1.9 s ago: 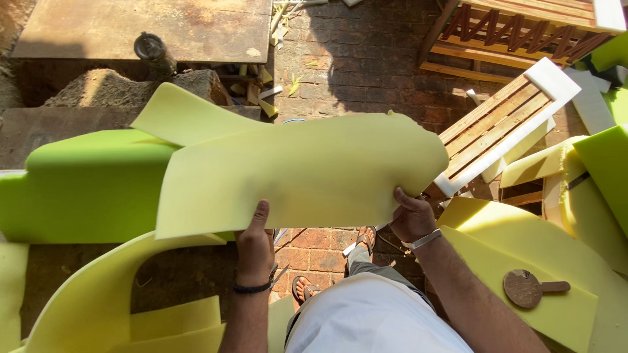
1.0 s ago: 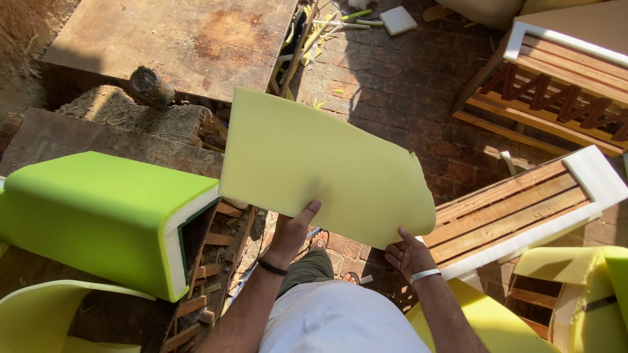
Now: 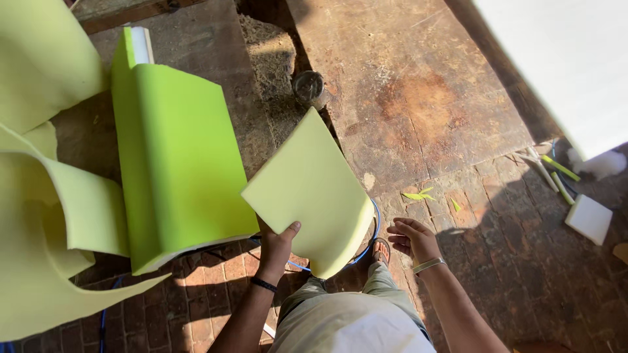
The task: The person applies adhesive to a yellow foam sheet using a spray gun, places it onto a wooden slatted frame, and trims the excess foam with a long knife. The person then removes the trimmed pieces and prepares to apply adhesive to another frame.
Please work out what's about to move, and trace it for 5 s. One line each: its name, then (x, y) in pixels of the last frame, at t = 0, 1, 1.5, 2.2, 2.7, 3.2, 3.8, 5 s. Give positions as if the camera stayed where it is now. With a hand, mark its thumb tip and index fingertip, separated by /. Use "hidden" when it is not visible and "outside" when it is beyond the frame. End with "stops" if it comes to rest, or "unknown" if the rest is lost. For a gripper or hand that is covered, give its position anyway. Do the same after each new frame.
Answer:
short yellow foam sheet: (312, 194) (182, 157) (159, 295) (262, 339) (345, 293) outside outside outside
adhesive spray gun with blue hose: (310, 90) (310, 90) (245, 23) (179, 140) outside outside outside outside
left hand: (296, 221)/(286, 208) (185, 178)/(178, 178) (193, 297)/(181, 306) (291, 332)/(273, 341) (378, 326)/(354, 305) outside outside outside
right hand: (400, 224)/(395, 220) (285, 67)/(293, 43) (272, 50)/(275, 16) (246, 160)/(191, 136) outside outside outside outside

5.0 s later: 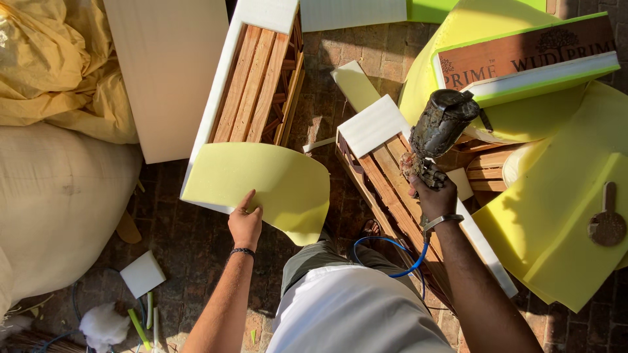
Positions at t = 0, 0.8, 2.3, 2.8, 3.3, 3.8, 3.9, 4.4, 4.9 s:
short yellow foam sheet: (260, 186) (267, 180) (273, 184) (291, 169) (298, 163) (287, 163) (288, 161) (288, 158) (302, 171)
adhesive spray gun with blue hose: (435, 137) (458, 129) (477, 147) (500, 169) (490, 189) (480, 197) (479, 200) (482, 227) (487, 240)
left hand: (257, 208)/(250, 191) (265, 210)/(258, 191) (274, 212)/(267, 194) (291, 201)/(287, 183) (288, 191)/(289, 174) (273, 186)/(278, 170) (274, 187)/(279, 171) (278, 190)/(285, 174) (284, 195)/(291, 180)
right hand: (411, 177)/(414, 175) (427, 166)/(435, 161) (444, 184)/(449, 180) (459, 201)/(460, 198) (447, 215)/(450, 213) (429, 215)/(436, 211) (427, 217)/(436, 213) (428, 239)/(440, 236) (433, 250)/(445, 248)

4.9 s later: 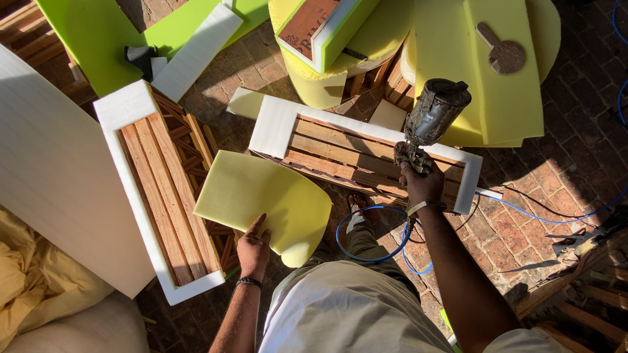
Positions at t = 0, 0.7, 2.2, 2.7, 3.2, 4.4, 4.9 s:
short yellow foam sheet: (263, 201) (274, 201) (358, 225) (368, 225) (376, 226) (372, 227) (351, 243)
adhesive spray gun with blue hose: (430, 122) (455, 134) (567, 172) (606, 191) (596, 217) (614, 214) (570, 158)
left hand: (267, 230)/(261, 215) (276, 229)/(271, 213) (364, 257)/(356, 239) (373, 259)/(365, 241) (379, 258)/(372, 240) (378, 261)/(370, 243) (359, 272)/(347, 254)
right hand: (403, 164)/(410, 155) (422, 175)/(429, 167) (526, 205)/(529, 202) (557, 220)/(561, 217) (558, 245)/(558, 241) (568, 242)/(571, 238) (529, 197)/(530, 195)

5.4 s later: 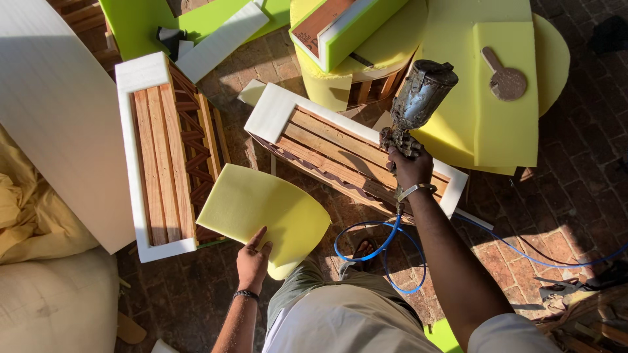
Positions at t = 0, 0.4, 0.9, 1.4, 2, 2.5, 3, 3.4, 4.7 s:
short yellow foam sheet: (263, 214) (224, 197) (203, 163) (263, 164) (489, 344) outside outside outside outside
adhesive spray gun with blue hose: (416, 104) (359, 79) (340, 87) (452, 201) outside outside outside outside outside
left hand: (268, 243)/(263, 229) (241, 226)/(237, 213) (225, 197)/(224, 185) (271, 197)/(277, 183) (405, 303)/(425, 296) (499, 338)/(517, 332) (530, 322)/(547, 314) (536, 340)/(553, 331) (509, 267)/(507, 262)
right hand: (391, 149)/(398, 146) (336, 124)/(346, 117) (311, 129)/(316, 127) (398, 223)/(417, 214) outside outside outside outside outside

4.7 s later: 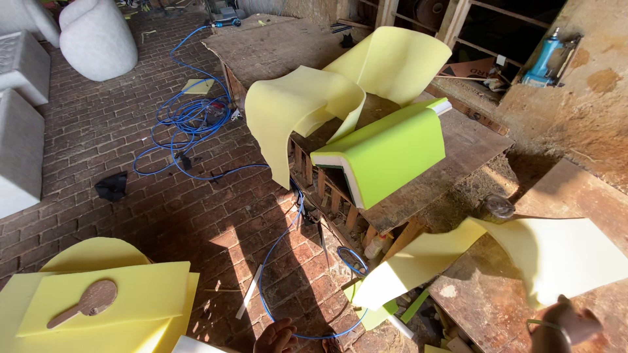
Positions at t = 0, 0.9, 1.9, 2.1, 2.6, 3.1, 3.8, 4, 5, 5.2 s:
curved yellow foam offcut: (292, 106) (294, 115) (272, 148) (256, 150) (351, 89) (374, 77) (407, 59) (407, 59) hidden hidden
long yellow foam sheet: (392, 65) (392, 65) (392, 65) (392, 65) (392, 65) (392, 65) (333, 68) (317, 59) (186, 320) outside
left hand: (288, 328)/(289, 319) (246, 282)/(240, 283) (239, 206)/(247, 202) (236, 190)/(242, 188) (261, 177)/(250, 157) (279, 163)/(275, 158) (282, 115)/(276, 125) (221, 78)/(219, 81) outside outside
right hand: (556, 293)/(566, 298) (334, 118)/(338, 112) (277, 208)/(285, 168) (265, 209)/(256, 169) (412, 86)/(414, 83) unknown

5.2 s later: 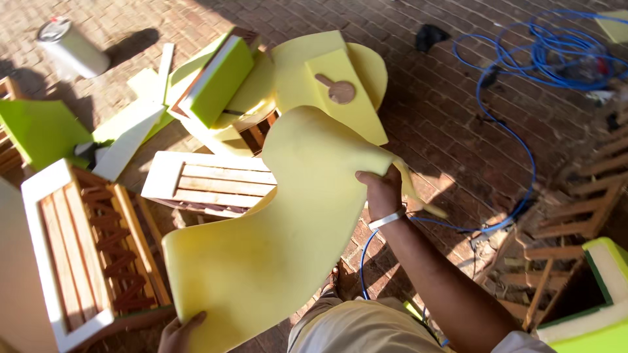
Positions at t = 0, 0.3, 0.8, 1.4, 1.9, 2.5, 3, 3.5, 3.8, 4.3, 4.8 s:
long yellow foam sheet: (289, 221) (86, 310) (61, 343) outside (29, 312) (120, 238) (102, 196) (128, 181) (149, 186) (151, 182) (162, 188)
left hand: (201, 309)/(208, 304) (172, 347)/(190, 333) outside/(110, 348) outside outside (57, 293)/(67, 278) (63, 247)/(67, 246) (107, 209)/(110, 208) (127, 197)/(134, 202) (137, 199)/(138, 203) (140, 200)/(138, 202)
right hand: (357, 176)/(356, 164) (246, 219)/(233, 206) (259, 203)/(258, 197) (274, 238)/(262, 229) (303, 235)/(301, 224) (281, 249)/(285, 229) (225, 223)/(230, 218) (202, 179)/(213, 178) (188, 180)/(198, 177) (174, 167)/(180, 163) (184, 174)/(191, 170)

